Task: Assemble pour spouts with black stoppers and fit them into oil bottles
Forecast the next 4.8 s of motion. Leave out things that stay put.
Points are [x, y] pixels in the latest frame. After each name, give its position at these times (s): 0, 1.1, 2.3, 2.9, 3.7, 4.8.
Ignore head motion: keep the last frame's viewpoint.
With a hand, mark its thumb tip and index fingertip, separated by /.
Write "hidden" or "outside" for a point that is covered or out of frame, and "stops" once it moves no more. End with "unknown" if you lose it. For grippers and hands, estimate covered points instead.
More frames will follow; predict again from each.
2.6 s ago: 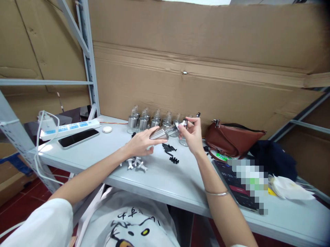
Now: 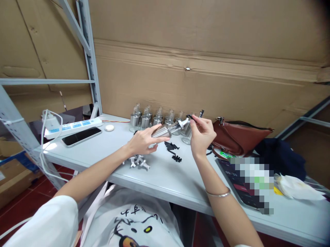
right hand: [192, 120]/[192, 115] [185, 122]/[189, 118] [190, 121]/[187, 122] [189, 121]/[189, 115] [187, 121]/[188, 119] [194, 118]/[191, 121]

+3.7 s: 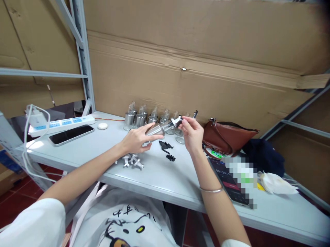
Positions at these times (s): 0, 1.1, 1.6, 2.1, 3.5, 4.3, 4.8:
right hand: [181, 121]/[182, 118] [189, 118]/[185, 121] [182, 120]/[182, 117] [187, 118]/[185, 119] [188, 118]/[183, 119] [184, 120]/[182, 116] [184, 121]/[182, 114]

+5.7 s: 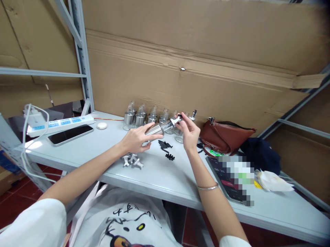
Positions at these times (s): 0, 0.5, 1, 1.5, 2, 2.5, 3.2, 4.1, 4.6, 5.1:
glass oil bottle with steel sleeve: [156, 130] [156, 130] [157, 132] [157, 132] [157, 132] [156, 132] [156, 133] [158, 133] [165, 128] [173, 128]
silver pour spout: [175, 121] [174, 121] [177, 123] [178, 125] [177, 125] [176, 125] [176, 125] [178, 124] [180, 112] [179, 115]
left hand: [147, 141]/[160, 136] [147, 141]/[160, 136] [148, 142]/[161, 138] [148, 143]/[161, 139] [148, 143]/[161, 138] [147, 143]/[161, 139] [147, 143]/[160, 139] [149, 145]/[161, 140] [151, 135]/[157, 123] [141, 127]/[147, 121]
right hand: [180, 122]/[181, 113] [181, 120]/[180, 118] [185, 119]/[186, 120] [186, 118]/[187, 121] [184, 120]/[182, 119] [184, 120]/[181, 119] [182, 125]/[182, 120] [185, 124]/[186, 120] [178, 115]/[184, 105] [178, 117]/[178, 111]

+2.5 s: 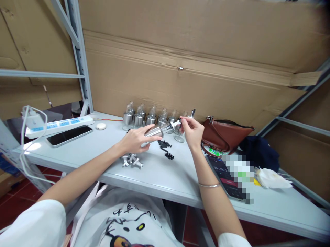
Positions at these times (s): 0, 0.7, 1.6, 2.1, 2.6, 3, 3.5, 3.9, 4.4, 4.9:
glass oil bottle with steel sleeve: [155, 132] [155, 132] [157, 133] [162, 127] [170, 127] stops
silver pour spout: [175, 124] [175, 124] [177, 123] [178, 111] [178, 114] stops
silver pour spout: [139, 164] [139, 164] [139, 164] [139, 164] [139, 164] [139, 164] [139, 164] [139, 164] [150, 141] [153, 143]
left hand: [147, 143]/[160, 138] [146, 143]/[159, 138] [148, 144]/[160, 139] [149, 134]/[156, 122] [139, 126]/[145, 121] [138, 125]/[145, 122] [140, 124]/[141, 124] [139, 123]/[132, 128] [150, 137]/[142, 142] [155, 155]/[148, 144]
right hand: [182, 119]/[180, 118] [180, 124]/[181, 119] [183, 122]/[184, 119] [176, 114]/[183, 104] [177, 116]/[177, 110] [176, 125]/[173, 120] [139, 152]/[139, 148] [136, 167]/[140, 157] [151, 142]/[151, 144] [153, 141]/[156, 147]

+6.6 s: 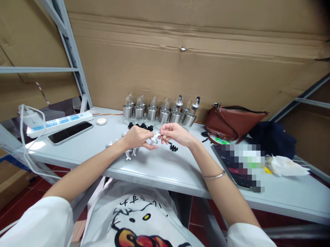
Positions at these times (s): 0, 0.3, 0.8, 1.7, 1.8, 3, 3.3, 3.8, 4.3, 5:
silver pour spout: [155, 138] [156, 139] [155, 134] [160, 125] [160, 123] [157, 125] [157, 125] [159, 126] stops
round black stopper: hidden hidden hidden [132, 129] [132, 129] [147, 122] [150, 125] [154, 126] [155, 128] [155, 128]
left hand: [158, 146]/[148, 140] [158, 148]/[149, 141] [155, 142]/[149, 134] [131, 127]/[132, 129] [131, 127]/[131, 129] [144, 123]/[142, 122] [146, 125]/[144, 124] [150, 124]/[149, 123] [154, 126]/[157, 125] [155, 127]/[156, 125]
right hand: [159, 133]/[161, 135] [159, 134]/[160, 134] [163, 125]/[157, 131] [166, 119]/[164, 123] [165, 119]/[164, 123] [159, 126]/[160, 125] stops

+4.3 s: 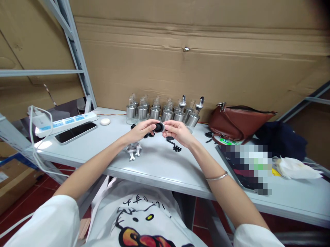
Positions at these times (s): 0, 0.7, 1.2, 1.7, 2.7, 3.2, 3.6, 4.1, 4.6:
silver pour spout: [164, 128] [163, 128] [160, 123] [158, 123] [158, 123] [158, 124] hidden hidden hidden
left hand: [157, 126]/[160, 125] [159, 127]/[160, 125] [157, 123]/[157, 121] [159, 127]/[157, 123] [159, 131]/[157, 124] stops
right hand: [164, 127]/[163, 126] [164, 126]/[162, 126] [160, 125]/[158, 123] [159, 129]/[157, 123] [159, 132]/[159, 124] stops

